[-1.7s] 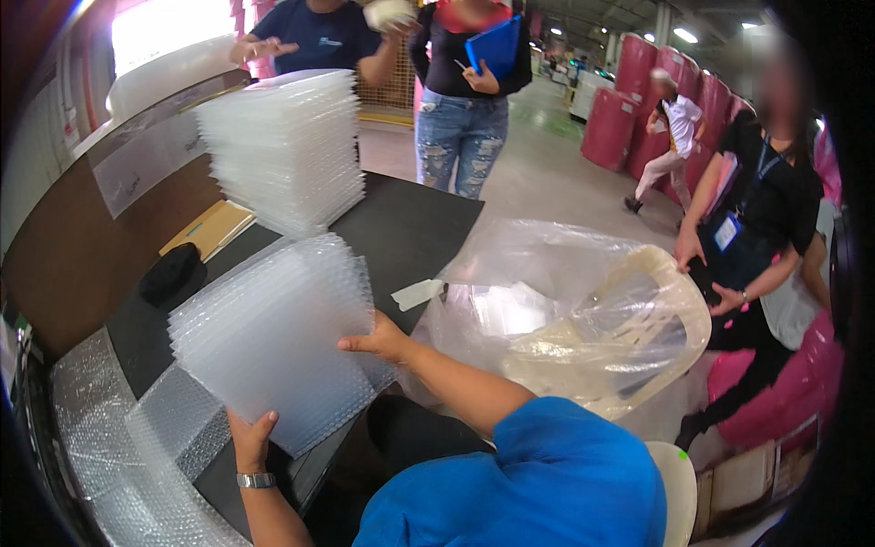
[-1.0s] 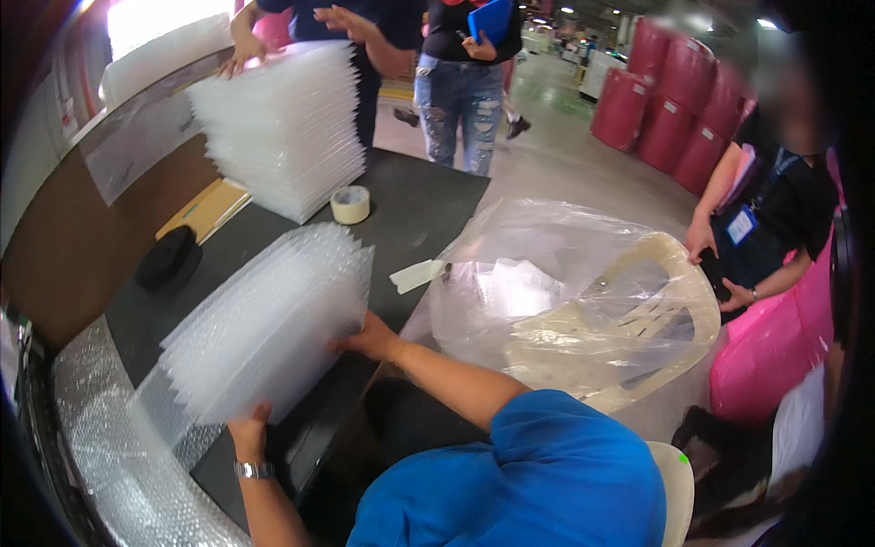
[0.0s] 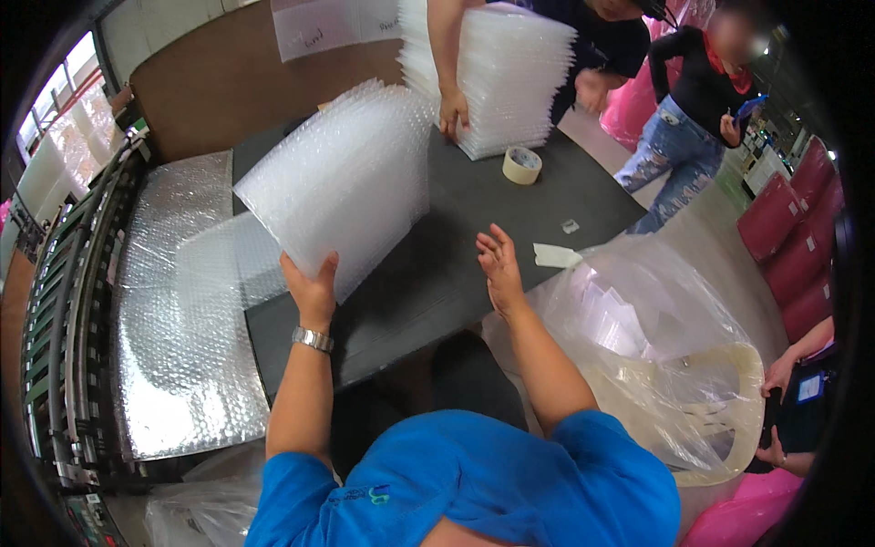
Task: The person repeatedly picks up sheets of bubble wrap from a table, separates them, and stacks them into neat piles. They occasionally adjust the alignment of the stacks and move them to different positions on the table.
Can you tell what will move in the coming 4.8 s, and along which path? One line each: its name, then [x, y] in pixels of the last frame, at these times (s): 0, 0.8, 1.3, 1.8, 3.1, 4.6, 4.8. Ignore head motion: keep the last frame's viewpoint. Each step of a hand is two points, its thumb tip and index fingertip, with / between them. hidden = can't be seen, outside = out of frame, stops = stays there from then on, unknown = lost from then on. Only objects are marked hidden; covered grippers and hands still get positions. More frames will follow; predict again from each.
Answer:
stack of bubble wrap sheets: [342, 185] [327, 172] [339, 174] [371, 183] [597, 125] [677, 307] [624, 307]
thin bunch of bubble wrap sheets: hidden hidden hidden hidden [316, 192] [456, 248] [456, 248]
left hand: [336, 255]/[297, 240] [334, 254]/[287, 245] [339, 260]/[291, 244] [353, 267]/[309, 244] [292, 245]/[300, 232] [328, 544]/[334, 518] [321, 545]/[345, 523]
right hand: [485, 256]/[492, 227] [483, 256]/[487, 231] [482, 253]/[484, 235] [461, 157]/[454, 136] [618, 182]/[605, 175] [658, 342]/[647, 338] [546, 391]/[555, 380]

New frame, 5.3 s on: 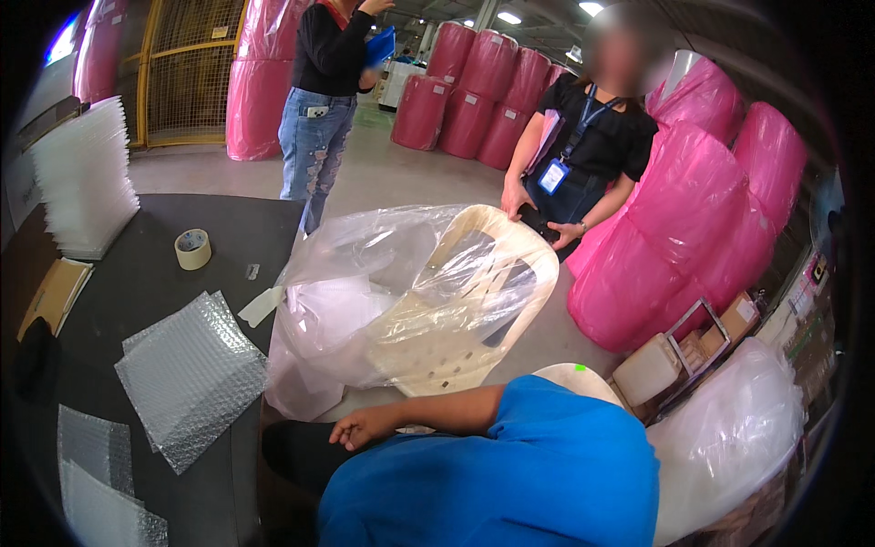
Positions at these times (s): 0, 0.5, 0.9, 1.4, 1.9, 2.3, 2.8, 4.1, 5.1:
left hand: outside outside outside outside outside outside outside/[437, 540] outside/[418, 499] outside
right hand: [352, 444]/[336, 439] [356, 463]/[340, 457] [351, 463]/[321, 454] [363, 457]/[328, 448] stops

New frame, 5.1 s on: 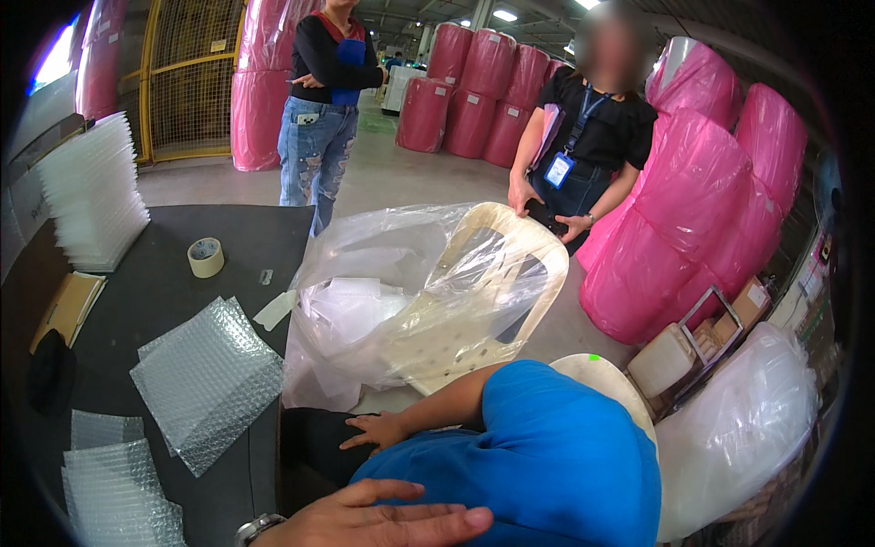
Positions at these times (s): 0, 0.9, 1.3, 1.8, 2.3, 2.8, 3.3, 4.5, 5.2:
thin bunch of bubble wrap sheets: [208, 384] [208, 384] [208, 384] [208, 384] [204, 387] hidden hidden outside hidden
left hand: outside outside outside/[399, 546] [280, 435]/[243, 410] [183, 412]/[179, 427] unknown
right hand: [376, 460]/[343, 448] [376, 459]/[343, 448] [376, 456]/[343, 443] [324, 412]/[307, 405] [248, 359]/[236, 331] [246, 372]/[229, 335] [249, 369]/[231, 341] [252, 372]/[236, 355] [162, 406]/[144, 377]

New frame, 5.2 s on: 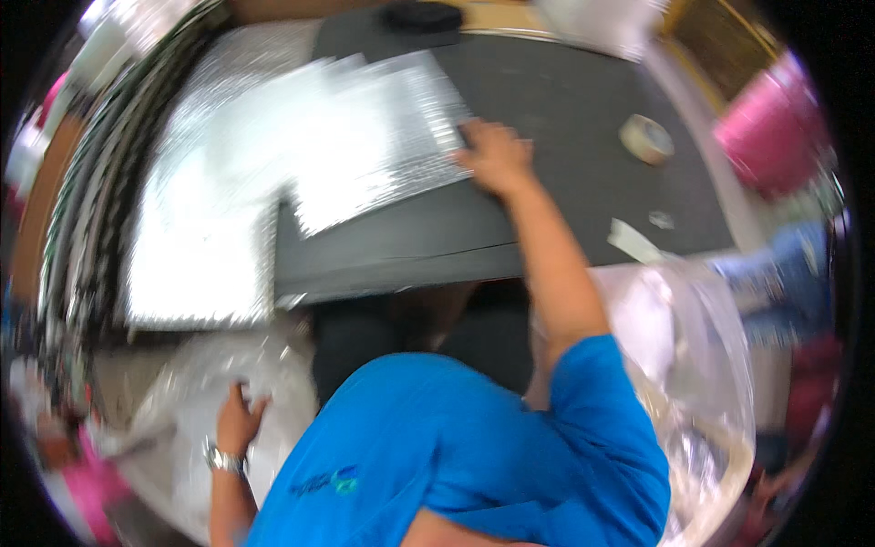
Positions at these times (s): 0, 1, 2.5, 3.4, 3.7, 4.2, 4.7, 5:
stack of bubble wrap sheets: [349, 137] [349, 137] [349, 137] [301, 169] [309, 158] [318, 149] [413, 204] [411, 126]
left hand: [264, 405]/[240, 386] [434, 262]/[427, 223] [292, 364]/[264, 327] [174, 201]/[146, 190] [232, 169]/[196, 167] [273, 155]/[236, 147] [339, 155]/[323, 154] [307, 175]/[300, 123]
right hand: [457, 152]/[471, 123] [488, 244]/[497, 219] [504, 243]/[505, 225] [418, 143]/[448, 117] [412, 132]/[434, 99] [366, 99]/[383, 103] [472, 175]/[484, 143] [503, 188]/[532, 109]

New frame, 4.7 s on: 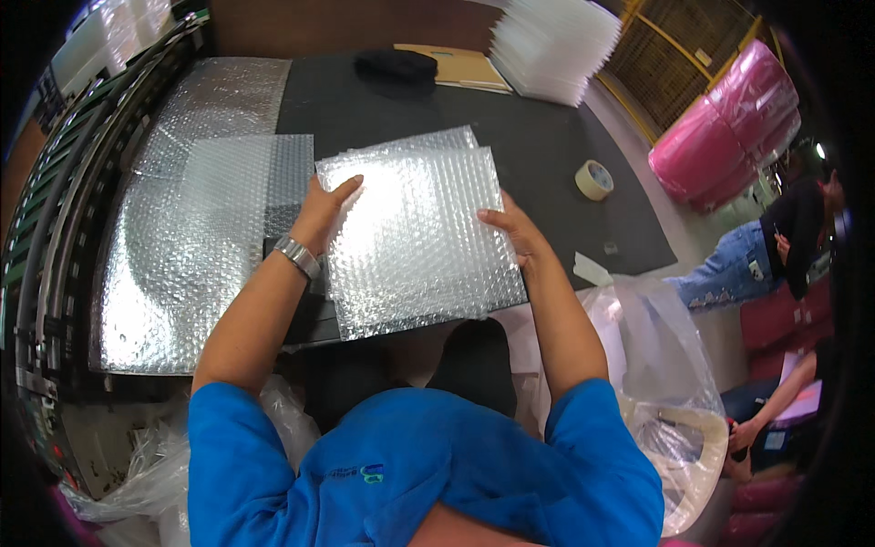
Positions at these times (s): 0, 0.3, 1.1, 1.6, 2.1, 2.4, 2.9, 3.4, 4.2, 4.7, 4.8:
stack of bubble wrap sheets: [417, 235] [440, 163] [447, 187] [455, 165] [488, 193] [513, 185] [488, 206] [512, 192] [409, 187] [411, 180] [413, 180]
left hand: [358, 178]/[331, 174] [354, 192]/[338, 139] [369, 221]/[356, 182] [380, 216]/[361, 171] [443, 235]/[421, 146] [448, 207]/[436, 117] [442, 212]/[439, 185] [450, 215]/[447, 183] [343, 234]/[339, 218] [354, 236]/[352, 213] [355, 238]/[352, 214]
right hand: [481, 214]/[485, 186] [512, 229]/[538, 163] [514, 258]/[520, 199] [528, 222]/[552, 172] [535, 219]/[531, 160] [569, 197]/[562, 130] [535, 210]/[547, 136] [548, 248]/[580, 211] [465, 259]/[480, 221] stops

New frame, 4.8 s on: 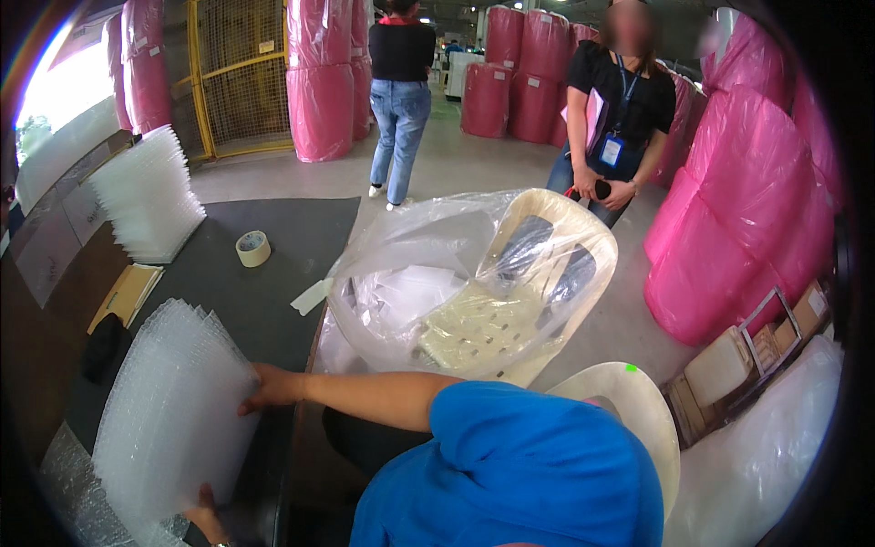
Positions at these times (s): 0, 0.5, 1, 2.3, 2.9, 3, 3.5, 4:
stack of bubble wrap sheets: [174, 413] [199, 406] [210, 383] [121, 433] [140, 378] [146, 375] [289, 308] [457, 198]
left hand: [203, 481]/[188, 471] [233, 480]/[229, 479] [233, 469]/[204, 459] [132, 490]/[143, 462] [156, 443]/[169, 412] [165, 441]/[178, 411] [306, 439]/[280, 418] [288, 445]/[268, 435]
right hand: [243, 412]/[227, 383] [260, 393]/[257, 382] [260, 379]/[257, 372] [260, 368]/[246, 357] [268, 371]/[246, 359] [278, 365]/[248, 356] [363, 308]/[351, 303] [484, 241]/[474, 235]

